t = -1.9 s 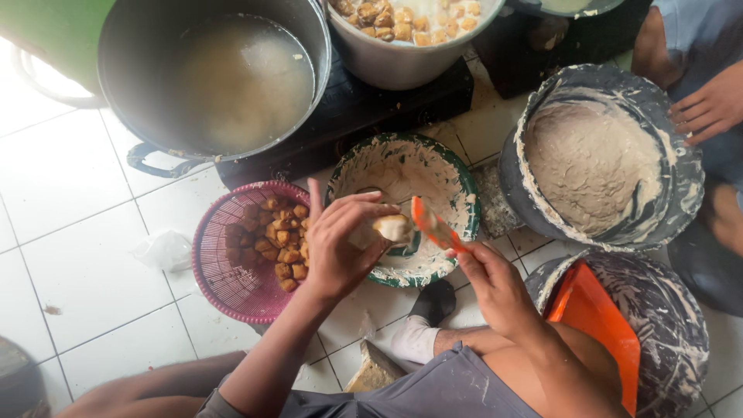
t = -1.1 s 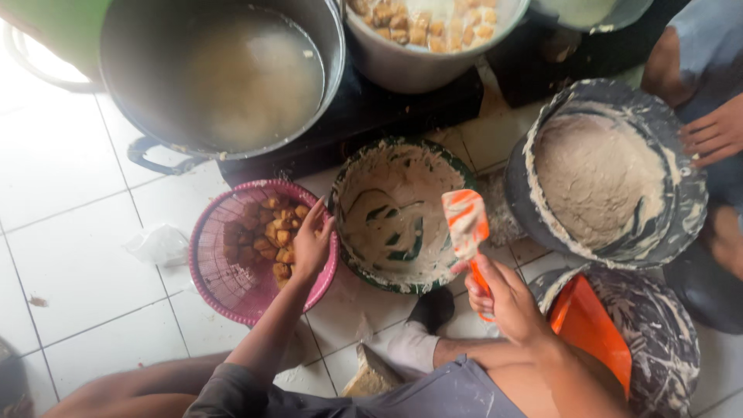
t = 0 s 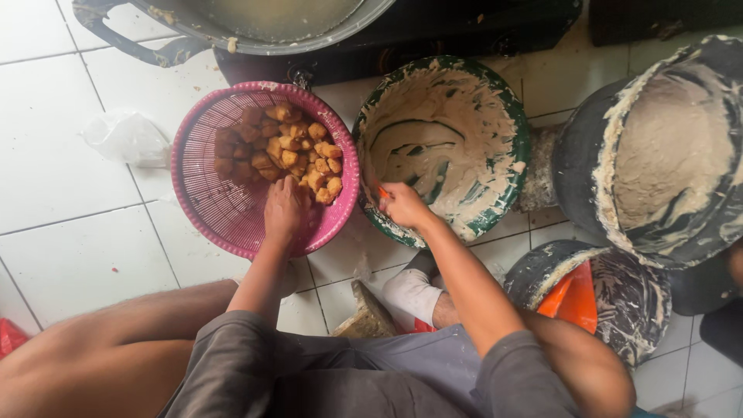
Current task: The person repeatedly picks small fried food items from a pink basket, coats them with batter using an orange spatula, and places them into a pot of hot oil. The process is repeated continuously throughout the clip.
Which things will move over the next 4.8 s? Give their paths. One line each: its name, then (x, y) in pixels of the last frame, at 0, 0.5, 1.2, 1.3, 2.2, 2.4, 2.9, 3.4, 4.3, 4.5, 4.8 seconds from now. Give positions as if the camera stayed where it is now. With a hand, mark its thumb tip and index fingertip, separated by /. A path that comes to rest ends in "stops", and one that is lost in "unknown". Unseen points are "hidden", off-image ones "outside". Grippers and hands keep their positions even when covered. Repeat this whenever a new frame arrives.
orange spatula: (378, 192) (475, 168) (540, 195) (539, 198) (521, 217) (521, 209) (542, 221) (527, 221) (569, 195) (571, 188) (574, 202)
fried tofu cube: hidden (340, 172) (482, 258) (482, 259) (490, 202) (524, 201) (505, 238) (485, 219) (431, 172) outside hidden
left hand: (312, 180)/(298, 174) (340, 170)/(343, 160) (475, 248)/(474, 251) (473, 246)/(473, 253) (488, 195)/(479, 203) (504, 224)/(504, 211) (484, 262)/(501, 202) (498, 245)/(492, 199) (455, 172)/(445, 174) outside (368, 80)/(368, 69)
right hand: (369, 193)/(357, 186) (475, 197)/(466, 214) (507, 251)/(504, 250) (511, 249)/(505, 254) (535, 250)/(494, 252) (541, 257)/(512, 248) (561, 258)/(569, 243) (545, 260)/(552, 249) (568, 245)/(538, 241) (573, 234)/(542, 231) (569, 247)/(535, 245)

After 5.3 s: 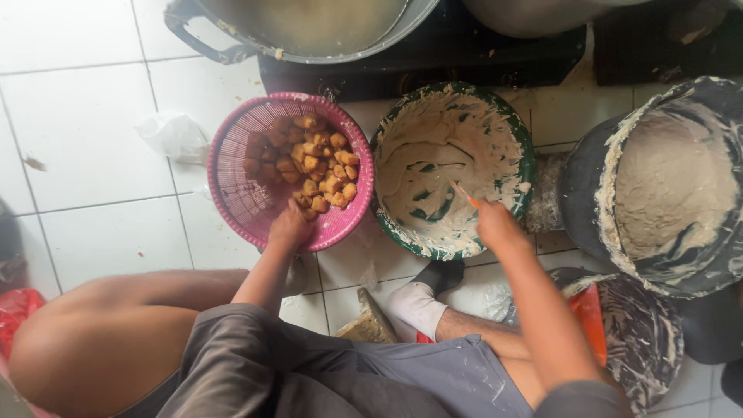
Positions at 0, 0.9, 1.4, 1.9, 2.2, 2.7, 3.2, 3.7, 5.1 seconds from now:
orange spatula: (464, 194) (467, 195) (546, 204) (544, 205) (540, 199) (521, 218) (548, 222) (555, 213) (590, 192)
fried tofu cube: hidden (344, 185) (498, 239) (490, 244) (492, 250) (485, 192) (525, 213) (414, 184) hidden
left hand: (320, 207)/(294, 196) (342, 179)/(346, 171) (486, 237)/(495, 221) (485, 256)/(483, 237) (479, 244)/(480, 241) (475, 194)/(468, 201) (495, 250)/(495, 189) (421, 184)/(423, 181) (323, 163)/(316, 164)
right hand: (480, 216)/(476, 202) (480, 228)/(469, 219) (499, 257)/(503, 246) (506, 250)/(511, 248) (511, 249)/(507, 249) (540, 252)/(501, 259) (557, 254)/(564, 246) (571, 248)/(537, 258) (573, 241)/(551, 242)

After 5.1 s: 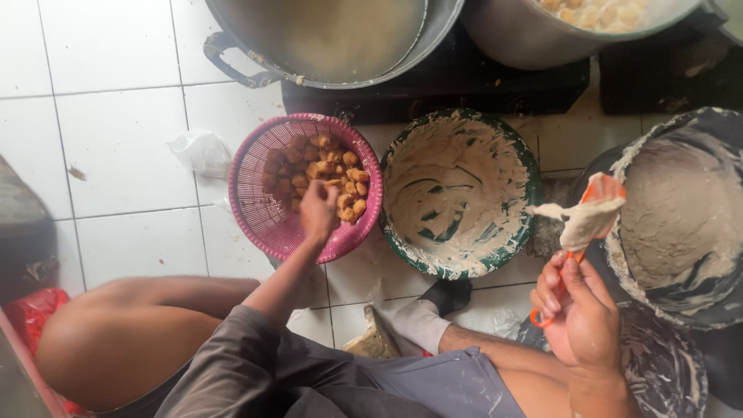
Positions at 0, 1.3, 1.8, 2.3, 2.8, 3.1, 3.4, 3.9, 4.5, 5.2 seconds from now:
orange spatula: (592, 215) (547, 242) (534, 243) (595, 236) (579, 233) (476, 226) (459, 214) (409, 239) (489, 226) (513, 244)
fried tofu cube: (331, 186) (511, 241) (514, 246) (439, 235) hidden hidden hidden hidden hidden hidden
fried tofu cube: hidden hidden hidden hidden hidden hidden hidden hidden (435, 235) (463, 222)
left hand: (337, 182)/(330, 183) (506, 244)/(509, 237) (511, 271)/(515, 224) (458, 227)/(450, 222) (448, 122)/(432, 82) (337, 215)/(313, 185) (342, 230)/(319, 204) (348, 226)/(338, 213) (438, 239)/(440, 221) (474, 219)/(475, 220)
right hand: (576, 263)/(555, 264) (545, 279)/(511, 280) (546, 277)/(553, 267) (597, 273)/(600, 269) (580, 274)/(552, 268) (502, 262)/(497, 254) (470, 227)/(467, 216) (411, 244)/(404, 240) (464, 286)/(478, 271) (524, 286)/(488, 289)

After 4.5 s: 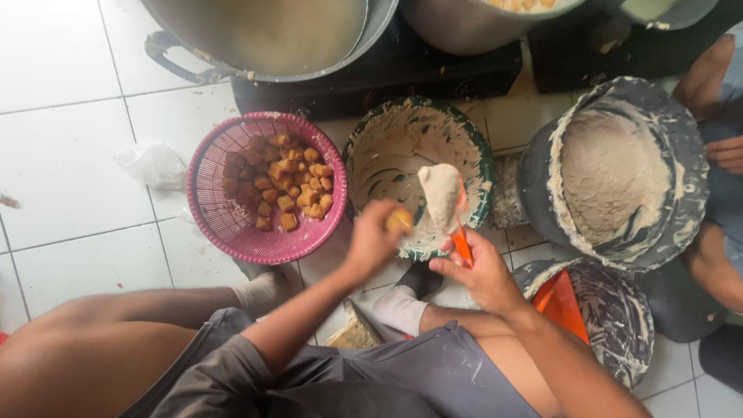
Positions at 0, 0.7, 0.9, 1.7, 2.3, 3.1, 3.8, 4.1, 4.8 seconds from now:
orange spatula: (447, 204) (470, 217) (475, 208) (495, 220) (471, 217) (506, 199) (422, 205) (373, 228) (472, 195)
fried tofu cube: (399, 221) (423, 203) (433, 208) (448, 207) (463, 199) hidden hidden hidden hidden
left hand: (402, 223)/(402, 206) (433, 199)/(434, 200) (444, 206)/(442, 203) (463, 221)/(462, 187) (454, 212)/(474, 158) (432, 110)/(415, 64) (302, 234)/(284, 212) (276, 225)/(264, 213) (351, 197)/(342, 187)
right hand: (431, 263)/(442, 248) (484, 254)/(453, 262) (482, 253)/(456, 251) (520, 247)/(531, 240) (487, 256)/(473, 250) (509, 241)/(484, 237) (426, 207)/(429, 209) (370, 231)/(370, 232) (467, 236)/(464, 240)

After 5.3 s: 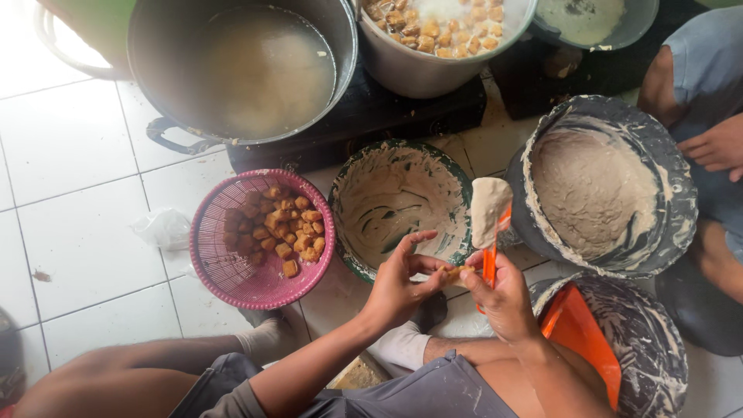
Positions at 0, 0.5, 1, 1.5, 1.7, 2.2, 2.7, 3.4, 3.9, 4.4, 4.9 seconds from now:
orange spatula: (491, 218) (476, 224) (462, 237) (470, 231) (487, 227) (481, 233) (470, 237) (476, 241) (472, 245) (477, 244) (488, 247)
pink plastic basket: (262, 239) (262, 239) (262, 239) (262, 239) (262, 239) (262, 239) (255, 246) (236, 249) stops
fried tofu cube: (453, 275) (429, 240) (439, 237) (401, 202) (388, 196) hidden hidden hidden hidden hidden hidden
left hand: (439, 274)/(435, 236) (425, 240)/(432, 243) (425, 236)/(439, 214) (410, 223)/(407, 206) (401, 198)/(397, 197) (359, 148)/(362, 156) (316, 193)/(308, 193) (299, 180)/(295, 183) (305, 176)/(315, 181) (301, 180)/(314, 193) (304, 184)/(320, 196)
right hand: (465, 273)/(470, 265) (466, 267)/(456, 273) (479, 264)/(473, 255) (494, 263)/(503, 252) (502, 263)/(499, 256) (498, 270)/(489, 266) (484, 274)/(473, 273) (490, 281)/(478, 279) (487, 282)/(473, 281) (490, 281)/(478, 283) (496, 283)/(482, 284)

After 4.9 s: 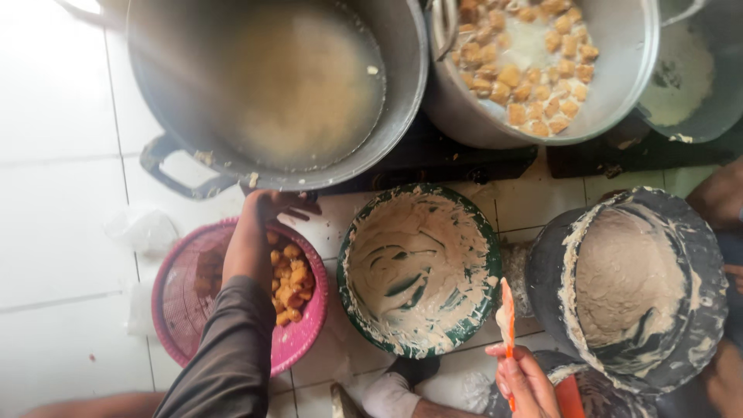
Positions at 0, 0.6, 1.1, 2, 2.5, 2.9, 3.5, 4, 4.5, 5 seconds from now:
orange spatula: (506, 316) (520, 320) (517, 324) (508, 338) (509, 337) (506, 328) (495, 326) (460, 290) (413, 254) (371, 303)
left hand: (318, 197)/(333, 212) (318, 189)/(329, 205) (315, 192)/(323, 200) (310, 185)/(302, 180) (297, 176)/(312, 180) (304, 174)/(311, 178) (311, 179)/(301, 176) (314, 207)/(304, 198) (377, 324)/(348, 290) (372, 315)/(349, 292)
right hand: (508, 361)/(491, 353) (520, 367)/(499, 358) (519, 372)/(498, 363) (509, 385)/(491, 374) (509, 386)/(492, 373) (510, 377)/(489, 366) (500, 377)/(485, 367) (474, 329)/(456, 329) (411, 273)/(414, 247) (368, 311)/(353, 292)

